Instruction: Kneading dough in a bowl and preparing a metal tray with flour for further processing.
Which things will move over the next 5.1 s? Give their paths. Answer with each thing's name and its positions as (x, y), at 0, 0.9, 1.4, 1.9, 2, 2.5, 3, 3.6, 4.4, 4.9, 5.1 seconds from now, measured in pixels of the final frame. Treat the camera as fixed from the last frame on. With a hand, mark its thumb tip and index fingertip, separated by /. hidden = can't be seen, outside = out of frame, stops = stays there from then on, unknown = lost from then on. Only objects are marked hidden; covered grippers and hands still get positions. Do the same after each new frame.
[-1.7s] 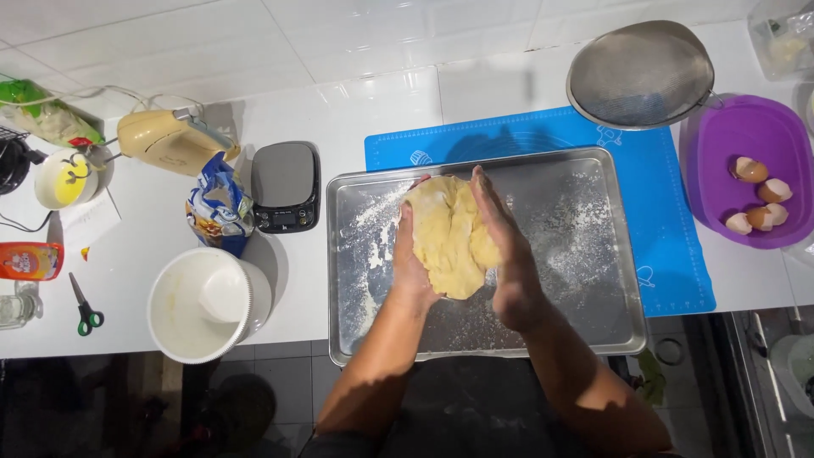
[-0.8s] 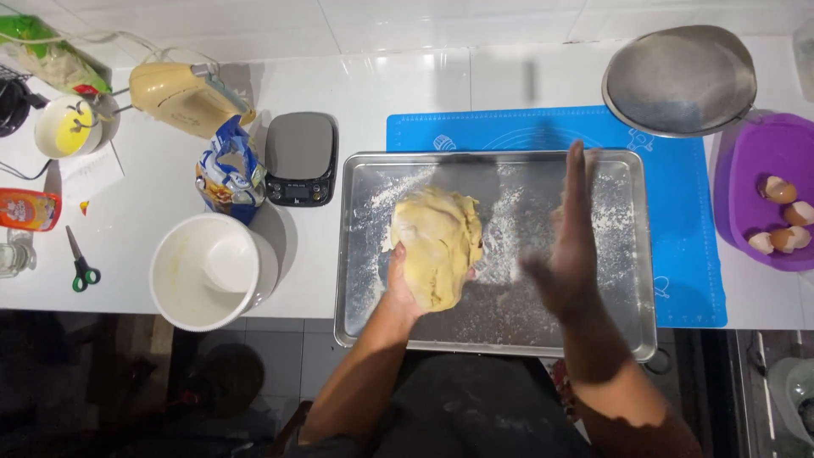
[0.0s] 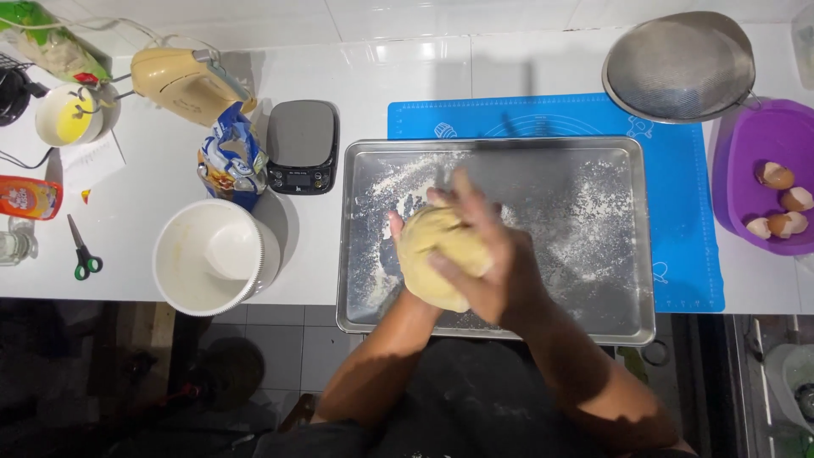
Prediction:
yellow dough ball: (441, 257) (488, 245) (463, 247) (452, 226) (446, 224) (544, 237) (437, 294) (487, 296) (425, 259) (496, 260) (425, 272)
left hand: (403, 202)/(452, 179) (462, 219)/(468, 193) (416, 192)/(461, 158) (415, 207)/(441, 156) (421, 213)/(441, 156) (449, 202)/(443, 138) (409, 219)/(447, 172) (362, 154)/(390, 128) (367, 229)/(408, 177) (429, 314)/(433, 173) (338, 218)/(406, 174)
right hand: (454, 241)/(453, 188) (543, 223)/(486, 202) (482, 211)/(492, 169) (457, 140)/(470, 73) (530, 159)/(534, 103) (627, 223)/(582, 175) (436, 375)/(404, 313) (495, 188)/(456, 208) (446, 251)/(464, 175) (585, 240)/(514, 189) (515, 311)/(482, 278)

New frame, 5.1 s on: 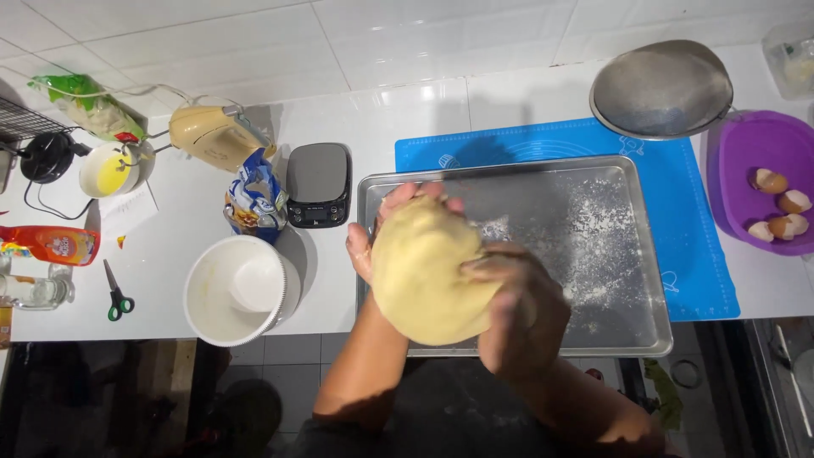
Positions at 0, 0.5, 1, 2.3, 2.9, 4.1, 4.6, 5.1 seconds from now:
yellow dough ball: (430, 271) (418, 356) (457, 280) (448, 256) (481, 270) (505, 272) (449, 307) (375, 305)
left hand: (351, 231)/(409, 189) (373, 209)/(417, 158) (386, 263)/(454, 221) (373, 216)/(437, 175) (406, 221)/(465, 199) (470, 227)/(468, 187) (395, 256)/(438, 222) (332, 289)/(368, 259)
right hand: (511, 295)/(481, 272) (461, 347)/(399, 300) (519, 239)/(462, 220) (531, 314)/(487, 203) (578, 223)/(532, 192) (557, 246)/(512, 220) (499, 276)/(452, 270) (410, 311)/(407, 262)

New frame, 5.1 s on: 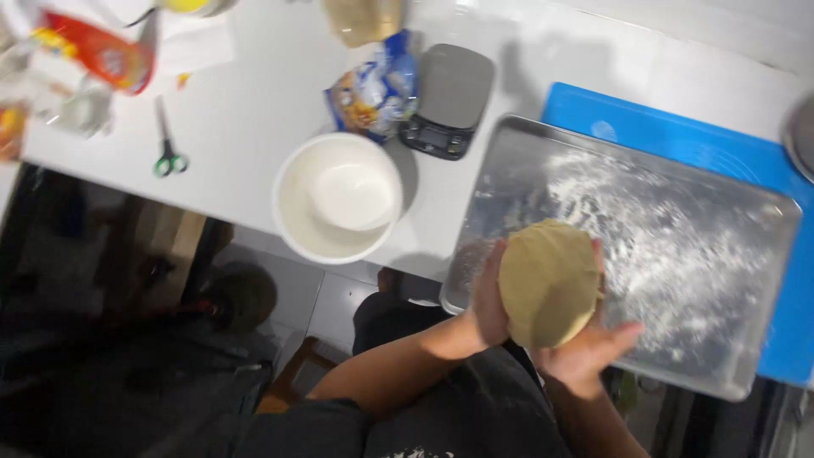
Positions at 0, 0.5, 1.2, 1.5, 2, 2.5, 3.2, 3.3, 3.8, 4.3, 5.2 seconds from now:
yellow dough ball: (548, 282) (613, 303) (612, 244) (610, 242) (599, 238) (612, 235) (593, 245) (593, 245) (608, 234) stops
left hand: (501, 246)/(541, 223) (630, 277)/(642, 248) (591, 222)/(600, 208) (586, 222)/(590, 201) (560, 214)/(556, 200) (589, 196)/(611, 198) (538, 220)/(521, 188) (534, 201)/(527, 177) (596, 261)/(591, 208) (597, 232)/(594, 207) (608, 212)/(618, 199)
right hand: (641, 322)/(595, 246) (665, 282)/(630, 256) (639, 272)/(637, 238) (643, 271)/(661, 243) (622, 252)/(651, 228) (672, 241)/(644, 212) (660, 249)/(695, 237) (668, 244)/(667, 222) (595, 263)/(610, 227) (641, 241)/(643, 218) (642, 248)/(640, 225)

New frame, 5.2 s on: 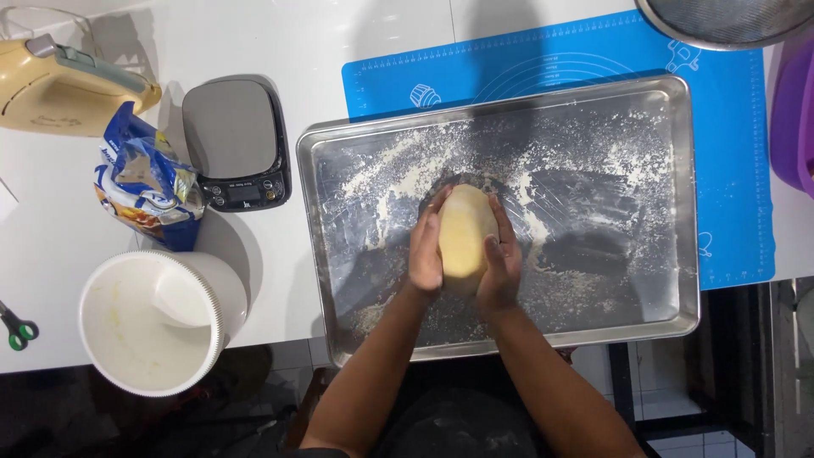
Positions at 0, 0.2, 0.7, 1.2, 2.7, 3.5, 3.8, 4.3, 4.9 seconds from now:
yellow dough ball: (466, 234) (475, 244) (470, 235) (458, 238) (487, 231) (485, 233) (481, 237) (481, 230) (476, 227)
left hand: (438, 218)/(454, 190) (431, 222)/(453, 196) (457, 181)/(480, 165) (432, 239)/(457, 223) (475, 188)/(500, 178) (467, 181)/(489, 157) (440, 203)/(476, 185) (447, 180)/(463, 156) (443, 220)/(444, 196)
right hand: (488, 246)/(496, 203) (493, 243)/(502, 193) (486, 275)/(521, 247) (470, 257)/(482, 215) (493, 258)/(536, 225) (503, 270)/(539, 229) (530, 232)/(518, 196) (525, 270)/(550, 234) (500, 225)/(501, 192)

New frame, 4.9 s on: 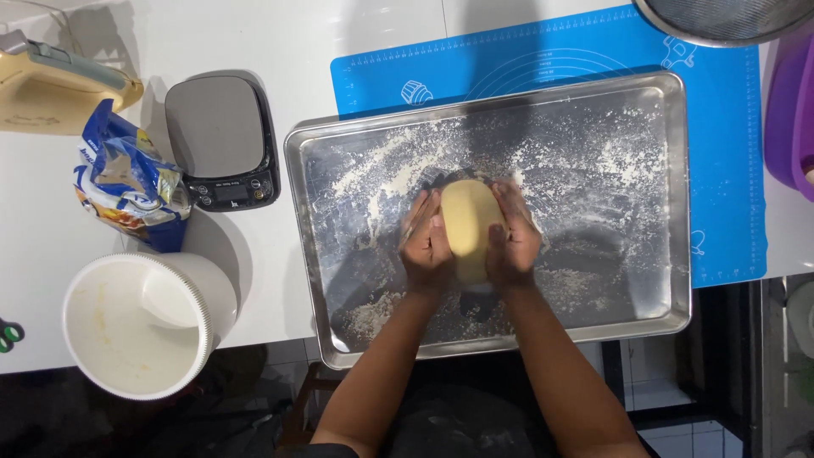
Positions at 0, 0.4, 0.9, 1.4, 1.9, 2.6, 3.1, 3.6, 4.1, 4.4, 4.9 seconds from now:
white plastic mixing bowl: (145, 324) (145, 324) (145, 324) (145, 324) (145, 324) (83, 354) (128, 338) (107, 349) (118, 344) stops
left hand: (435, 221)/(437, 196) (464, 194)/(485, 178) (411, 203)/(405, 162) (439, 290)/(415, 258) outside (10, 374)/(43, 338) (58, 356)/(85, 326) (36, 369)/(76, 346) (44, 365)/(80, 346) (51, 368)/(87, 346) (44, 391)/(78, 370)
right hand: (493, 226)/(494, 192) (501, 240)/(526, 214) (520, 226)/(526, 174) (508, 261)/(531, 250) (197, 443)/(190, 371) (171, 336)/(171, 288) (135, 285)/(136, 271) (174, 179)/(164, 170) (150, 176)/(161, 180) outside outside

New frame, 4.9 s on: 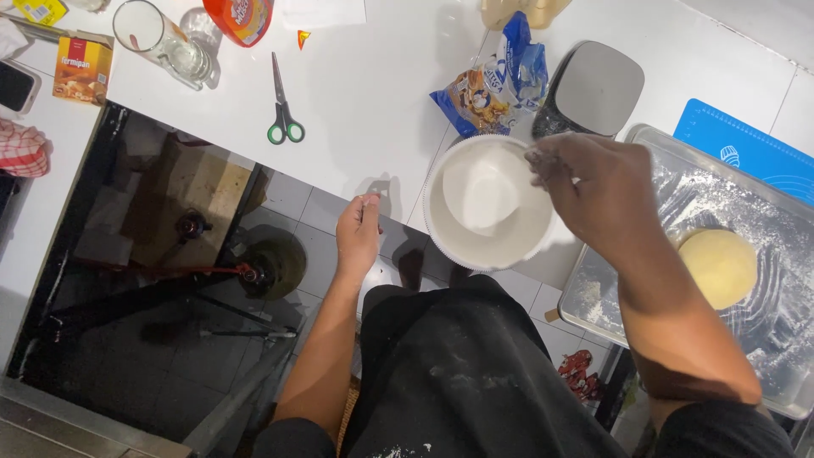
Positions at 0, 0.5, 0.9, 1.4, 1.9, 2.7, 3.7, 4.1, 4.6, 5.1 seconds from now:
yellow dough ball: (717, 268) (717, 268) (717, 268) (717, 268) (717, 268) (705, 267) (787, 280) (782, 296) outside (812, 339)
left hand: (373, 200)/(383, 199) (431, 208)/(421, 183) (428, 207)/(420, 180) (423, 204)/(412, 180) (563, 226)/(568, 197) (701, 260)/(697, 234) outside (783, 271)/(809, 234) outside outside
right hand: (533, 153)/(531, 161) (469, 237)/(460, 225) (470, 239)/(475, 231) (471, 206)/(471, 206) (759, 320)/(774, 324) (747, 272)/(760, 238) outside/(796, 234) outside outside outside

